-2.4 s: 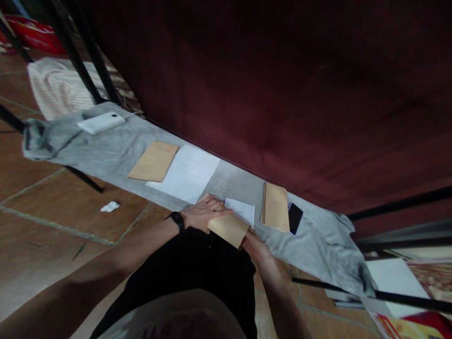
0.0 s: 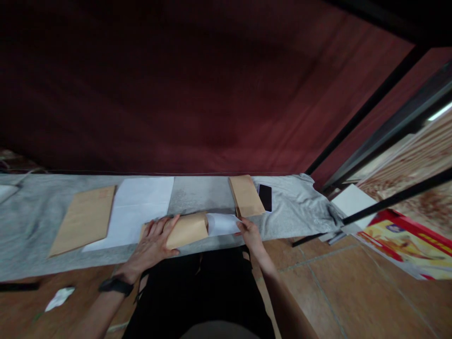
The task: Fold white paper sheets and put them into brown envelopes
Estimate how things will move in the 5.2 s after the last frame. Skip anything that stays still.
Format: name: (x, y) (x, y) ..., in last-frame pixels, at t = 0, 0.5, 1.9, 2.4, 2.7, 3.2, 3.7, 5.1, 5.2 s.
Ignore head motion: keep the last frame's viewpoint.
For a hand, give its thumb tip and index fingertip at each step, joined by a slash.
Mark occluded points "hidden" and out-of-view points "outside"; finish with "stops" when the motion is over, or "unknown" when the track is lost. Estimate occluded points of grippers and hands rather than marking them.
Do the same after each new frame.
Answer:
brown envelope: (177, 231) (182, 230) (188, 231) (189, 230) (188, 229) (189, 229) (190, 221) stops
folded white paper: (223, 224) (222, 221) (214, 224) (215, 223) (216, 224) (217, 223) (220, 218) hidden hidden
left hand: (175, 247)/(178, 217) (182, 248)/(183, 217) (189, 248)/(187, 218) (189, 246)/(189, 216) (189, 246)/(189, 217) (188, 244)/(191, 215) (199, 241)/(202, 215) (209, 242)/(210, 223) (209, 242)/(210, 223)
right hand: (237, 223)/(232, 222) (231, 221)/(229, 226) (214, 230)/(211, 236) (216, 229)/(214, 232) (217, 229)/(217, 231) (216, 229)/(215, 230) (216, 224)/(214, 227) (220, 227)/(218, 228) (220, 227)/(219, 228)

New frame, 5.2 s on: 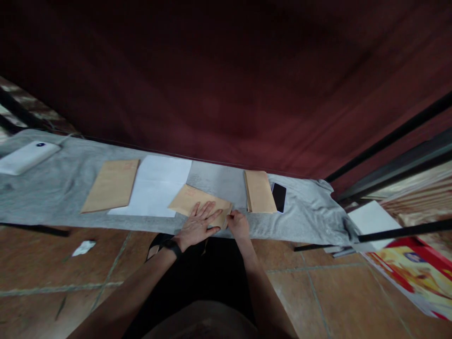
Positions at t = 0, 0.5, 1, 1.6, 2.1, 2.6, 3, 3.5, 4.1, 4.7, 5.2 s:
left hand: (218, 229)/(221, 211) (214, 223)/(217, 207) (205, 203)/(201, 190) (221, 220)/(223, 206) (223, 231)/(224, 214) (216, 225)/(214, 206) (212, 223)/(210, 208) (213, 223)/(212, 208) (213, 223)/(214, 208) (207, 224)/(209, 209) (203, 216)/(197, 203)
right hand: (230, 217)/(229, 217) (219, 222)/(219, 210) (219, 223)/(220, 209) (228, 215)/(232, 203) (229, 207)/(229, 201) (232, 196)/(231, 192) (237, 215)/(233, 209) (236, 217)/(232, 211) (236, 217)/(232, 212) (205, 212)/(208, 201) (220, 214)/(226, 201)

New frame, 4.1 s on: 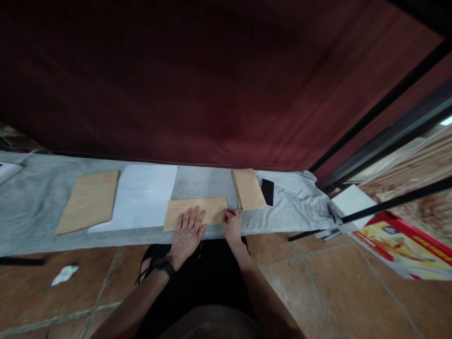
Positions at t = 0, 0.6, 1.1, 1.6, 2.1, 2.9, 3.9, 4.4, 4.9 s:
brown envelope: (196, 213) (197, 213) (197, 212) (196, 213) (196, 214) (208, 206) (208, 201) stops
left hand: (204, 226)/(204, 211) (198, 228)/(200, 213) (193, 221)/(187, 208) (200, 218)/(195, 204) (193, 230)/(189, 214) (200, 214)/(199, 202) (204, 234)/(209, 221) (204, 229)/(208, 223) (203, 225)/(207, 224)
right hand: (227, 217)/(223, 213) (195, 216)/(197, 205) (211, 216)/(216, 203) (211, 217)/(215, 203) (214, 202)/(210, 200) (224, 215)/(220, 208) (224, 222)/(217, 214) (220, 224)/(215, 223) (220, 223)/(217, 224)

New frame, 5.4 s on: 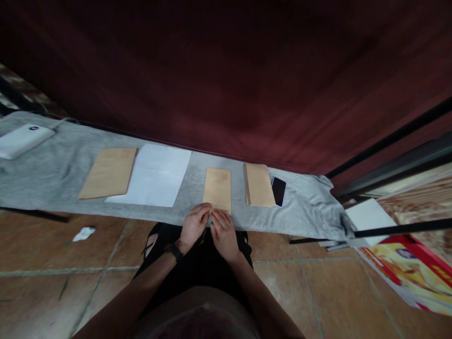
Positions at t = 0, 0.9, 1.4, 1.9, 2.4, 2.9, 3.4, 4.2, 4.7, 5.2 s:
left hand: (207, 213)/(213, 211) (218, 228)/(222, 215) (213, 230)/(212, 213) (212, 230)/(212, 213) (219, 229)/(225, 212) (219, 206)/(224, 195) (224, 181)/(228, 174) (227, 206)/(233, 197) (224, 227)/(227, 210) (215, 226)/(220, 211)
right hand: (215, 226)/(210, 214) (223, 225)/(219, 213) (225, 224)/(224, 211) (220, 225)/(218, 214) unknown

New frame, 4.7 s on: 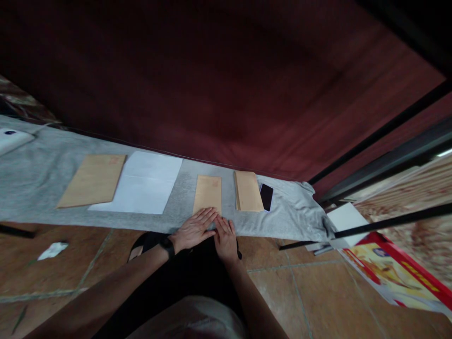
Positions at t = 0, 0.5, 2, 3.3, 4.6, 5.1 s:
left hand: (214, 233)/(218, 215) (205, 232)/(211, 217) (205, 231)/(212, 215) (220, 201)/(223, 193) (209, 217)/(214, 214) (199, 204)/(193, 210)
right hand: (217, 232)/(214, 219) (203, 228)/(203, 214) (208, 223)/(211, 209) (211, 229)/(212, 215) unknown

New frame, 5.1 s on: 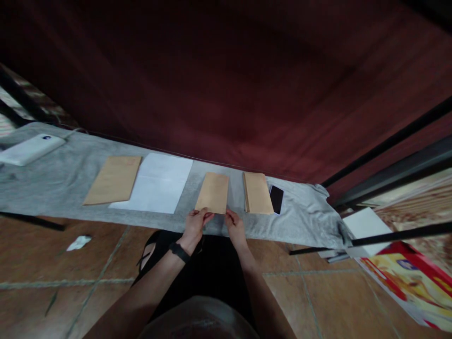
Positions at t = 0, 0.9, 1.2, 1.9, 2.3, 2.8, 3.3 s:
left hand: (209, 205)/(203, 211) (207, 217)/(209, 228) (216, 203)/(219, 198) (223, 191)/(227, 183) (224, 199)/(229, 192) (224, 217)/(230, 207) (224, 232)/(225, 212)
right hand: (227, 215)/(224, 211) (218, 231)/(216, 218) (218, 231)/(215, 218) (219, 230)/(216, 218) (220, 230)/(216, 218) (219, 230)/(216, 221) (221, 232)/(218, 222)

